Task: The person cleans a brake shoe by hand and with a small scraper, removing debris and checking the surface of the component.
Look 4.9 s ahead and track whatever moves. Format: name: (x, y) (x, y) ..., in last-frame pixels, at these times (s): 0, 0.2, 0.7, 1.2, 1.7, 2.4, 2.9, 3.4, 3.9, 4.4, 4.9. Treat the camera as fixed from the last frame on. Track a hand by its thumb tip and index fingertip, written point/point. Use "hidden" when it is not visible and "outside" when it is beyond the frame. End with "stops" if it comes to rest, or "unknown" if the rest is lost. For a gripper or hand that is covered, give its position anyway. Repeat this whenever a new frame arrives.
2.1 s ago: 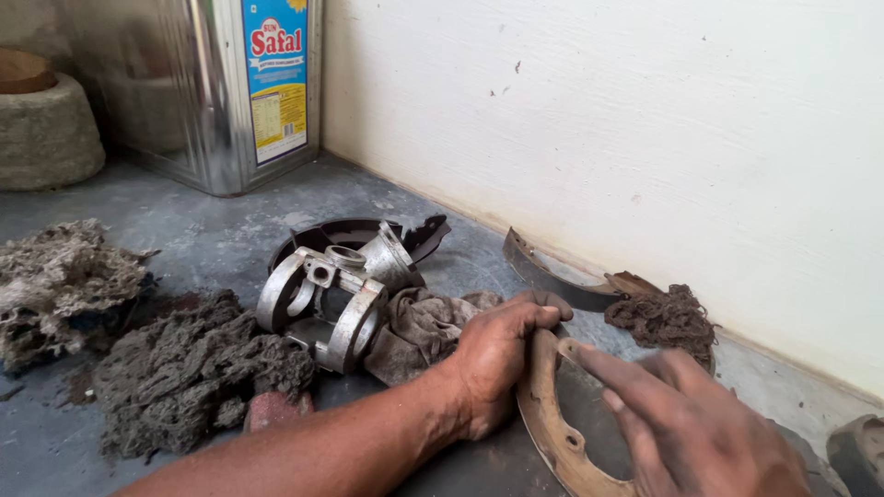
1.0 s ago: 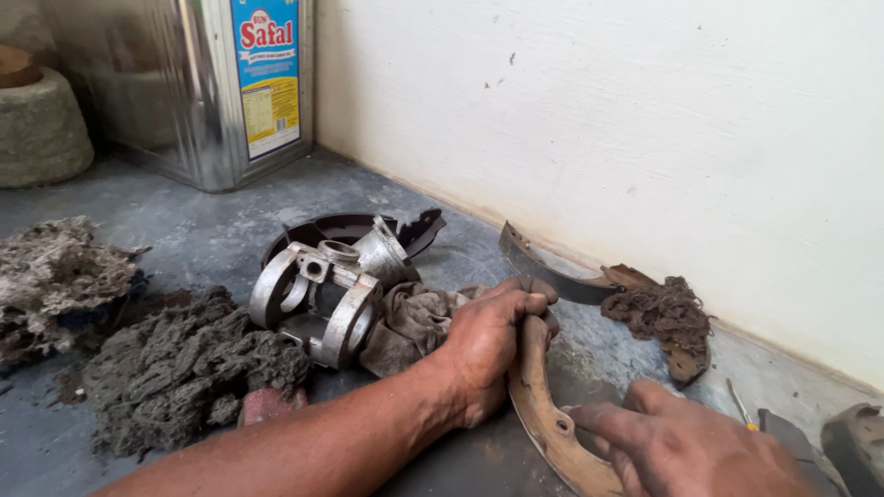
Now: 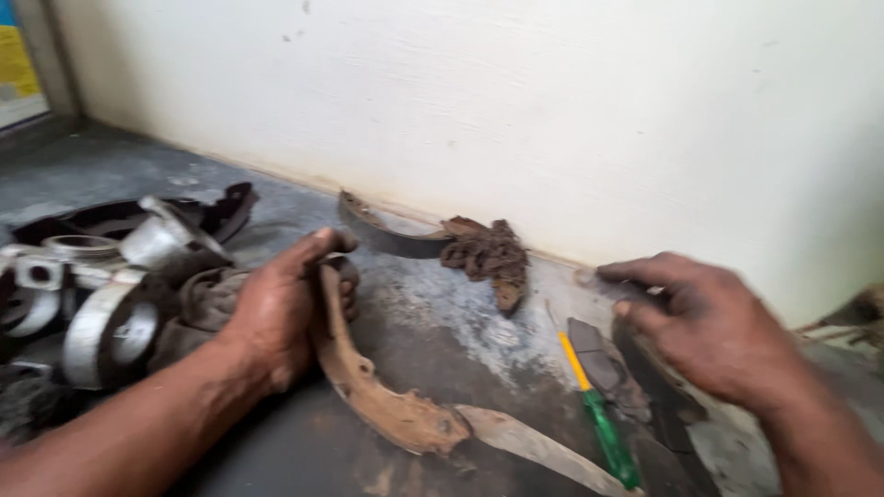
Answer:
rusty brake shoe with lever arm: (387, 407) (381, 403) (473, 410) (466, 377) (459, 389) (472, 437) (479, 415) (453, 417) stops
red sandpaper piece: (130, 440) (130, 440) (130, 440) (130, 440) (130, 440) (130, 440) (130, 440) hidden hidden hidden (708, 460)
brown cotton waste wad: (486, 254) (486, 254) (486, 254) (561, 285) (639, 258) (534, 333) stops
grey cloth rag: (204, 306) (204, 306) (204, 306) (204, 306) (204, 306) (204, 306) (204, 306) (381, 319) (366, 305) stops
flat metal file: (680, 435) (680, 435) hidden hidden hidden (712, 463) (682, 413) (730, 441) stops
left hand: (327, 229)/(351, 250) (318, 220)/(343, 253) (468, 293)/(497, 325) (454, 271)/(503, 295) (439, 259)/(480, 297) (431, 262)/(480, 321) (442, 238)/(460, 259) (321, 322)/(330, 335) (190, 456)/(228, 377) outside/(149, 448) (697, 453)/(650, 438)
right hand: (618, 308)/(610, 289) (597, 317)/(591, 293) (632, 375)/(633, 355) (567, 326)/(582, 302) (663, 211)/(656, 210) outside (640, 452)/(665, 403) (613, 437)/(641, 402) (624, 442)/(648, 407) (617, 437)/(640, 406) (663, 446)/(638, 405)

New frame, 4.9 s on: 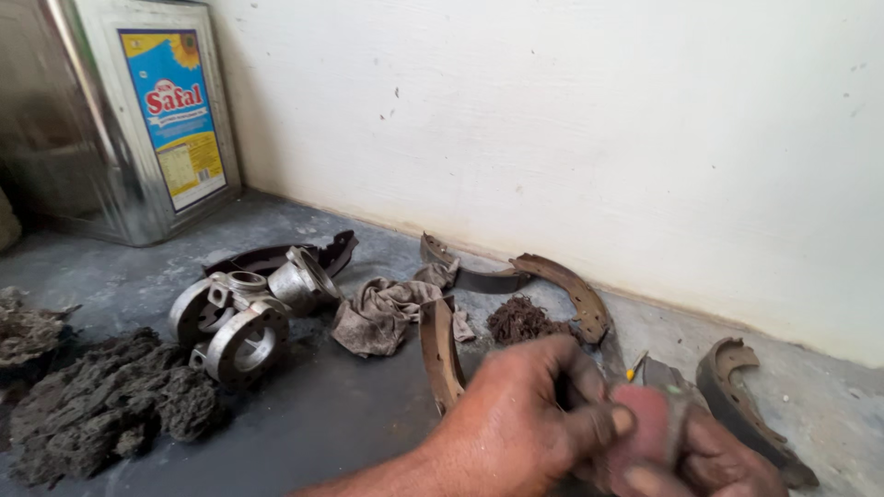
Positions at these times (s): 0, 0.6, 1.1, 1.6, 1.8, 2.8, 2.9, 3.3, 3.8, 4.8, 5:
rusty brake shoe with lever arm: (441, 359) (480, 435) (497, 416) (502, 394) (484, 391) (480, 388) (495, 385) (510, 385) (497, 391) (486, 391) (481, 385)
red sandpaper piece: (644, 428) hidden hidden (536, 414) (505, 418) (477, 403) (487, 396) (541, 361) (527, 380) (483, 411) (463, 409)
left hand: (627, 419)/(594, 411) (456, 298)/(477, 318) (429, 315)/(441, 330) (426, 308)/(432, 324) (427, 305)/(439, 324) (446, 312)/(447, 334) (444, 303)/(443, 314) (452, 313)/(452, 330) (443, 408)/(466, 365) (449, 431)/(458, 385) (445, 429)/(458, 393)
right hand: (661, 441)/(640, 405) (635, 475)/(625, 446) (651, 463)/(635, 421) (598, 444)/(580, 416) (553, 429)/(539, 403) (529, 428)/(512, 406) (562, 426)/(551, 399) (586, 363)/(580, 350) (560, 385)/(560, 387) (534, 419)/(518, 398) (508, 426)/(484, 401)

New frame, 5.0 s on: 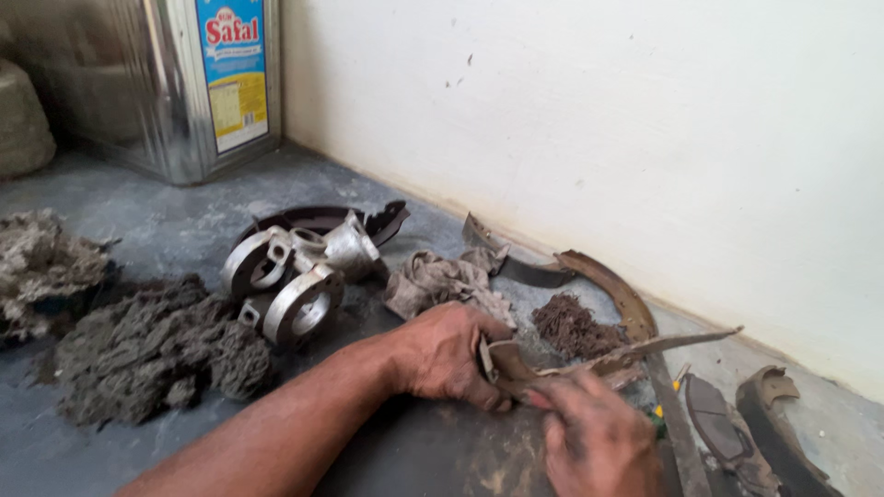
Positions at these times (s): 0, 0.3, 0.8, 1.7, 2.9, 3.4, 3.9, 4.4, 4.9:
rusty brake shoe with lever arm: (539, 373) (539, 369) (568, 373) (551, 368) (535, 369) (532, 364) (530, 365) (519, 360) (510, 359)
green and yellow screwdriver: (663, 409) (663, 409) (663, 409) (663, 409) (663, 409) (663, 409) (663, 409) (663, 409) (630, 437)
red sandpaper piece: (539, 399) (540, 398) (534, 397) (523, 396) (608, 371) (547, 399) (516, 407) (704, 407) hidden
grey cloth rag: (442, 286) (442, 286) (442, 286) (442, 286) (442, 286) (442, 278) (455, 285) (491, 282) (491, 286)
left hand: (495, 412)/(507, 376) (497, 408)/(515, 375) (500, 415)/(504, 377) (511, 406)/(514, 374) (486, 315)/(501, 292) (529, 294)/(515, 287) (531, 303)/(518, 293) (487, 256)/(481, 271) (472, 243)/(493, 250)
right hand: (552, 416)/(529, 388) (553, 402)/(534, 384) (536, 407)/(516, 374) (539, 407)/(519, 380) (628, 380)/(619, 363) (559, 408)/(542, 393) (543, 392)/(523, 387) (723, 409)/(730, 369) (640, 439)/(636, 427)

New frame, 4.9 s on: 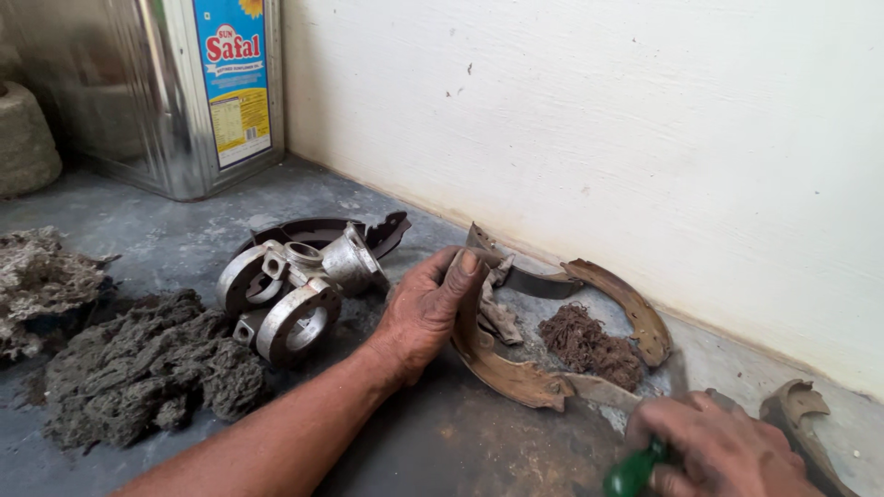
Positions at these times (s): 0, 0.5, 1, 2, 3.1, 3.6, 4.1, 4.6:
green and yellow screwdriver: (638, 465) (700, 356) (718, 442) (701, 413) (690, 433) (696, 445) (690, 449) (690, 457)
left hand: (473, 259)/(495, 265) (498, 268)/(488, 276) (494, 264)/(487, 268) (490, 260)/(483, 272) (496, 263)/(488, 270) stops
right hand: (652, 463)/(647, 450) (711, 367)/(737, 320) (612, 409)/(622, 401) (585, 404)/(608, 413) (580, 418)/(603, 421) (601, 425)/(620, 432) (596, 418)/(611, 428) (601, 416)/(605, 410)

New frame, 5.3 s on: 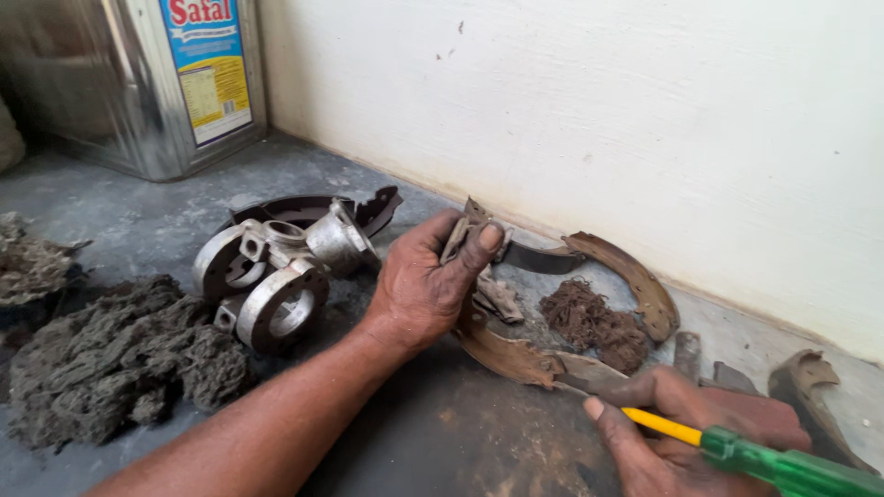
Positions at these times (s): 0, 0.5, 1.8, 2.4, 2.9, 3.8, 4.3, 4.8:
green and yellow screwdriver: (716, 443) (709, 434) (706, 413) (702, 403) (698, 395) (689, 394) (684, 396) (696, 398)
right hand: (614, 403)/(630, 414) (597, 405)/(611, 404) (581, 391)/(598, 387) (573, 394)/(596, 396) (570, 391)/(590, 398) (562, 385)/(580, 385) (561, 380)/(572, 380) (566, 384)/(583, 383)

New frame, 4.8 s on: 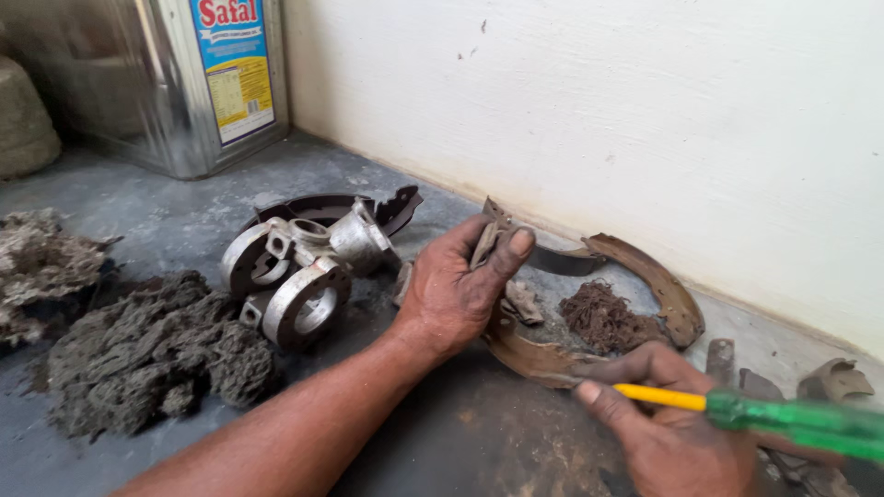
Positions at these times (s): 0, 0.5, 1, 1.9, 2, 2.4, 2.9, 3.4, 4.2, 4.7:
green and yellow screwdriver: (721, 406) (754, 403) (736, 387) (734, 383) (757, 385) (746, 384) (745, 388) (715, 385) (730, 388) (727, 386)
grey cloth rag: (514, 293) (514, 297) (514, 295) (423, 271) (416, 275) (422, 266) stops
left hand: (530, 241)/(516, 259) (528, 248)/(513, 257) (520, 247)/(502, 274) (514, 249)/(500, 291) (508, 252)/(499, 290) (515, 248)/(505, 284) (509, 252)/(504, 286) (514, 256)/(508, 290) (514, 260)/(511, 276) (507, 264)/(512, 279)
right hand: (586, 388)/(604, 388) (617, 386)/(637, 384) (602, 386)/(620, 390) (606, 393)/(627, 390) (619, 383)/(640, 382) (614, 388)/(639, 389) (610, 391)/(633, 395) (588, 389)/(612, 390) (594, 376)/(614, 383) (602, 387)/(618, 392)

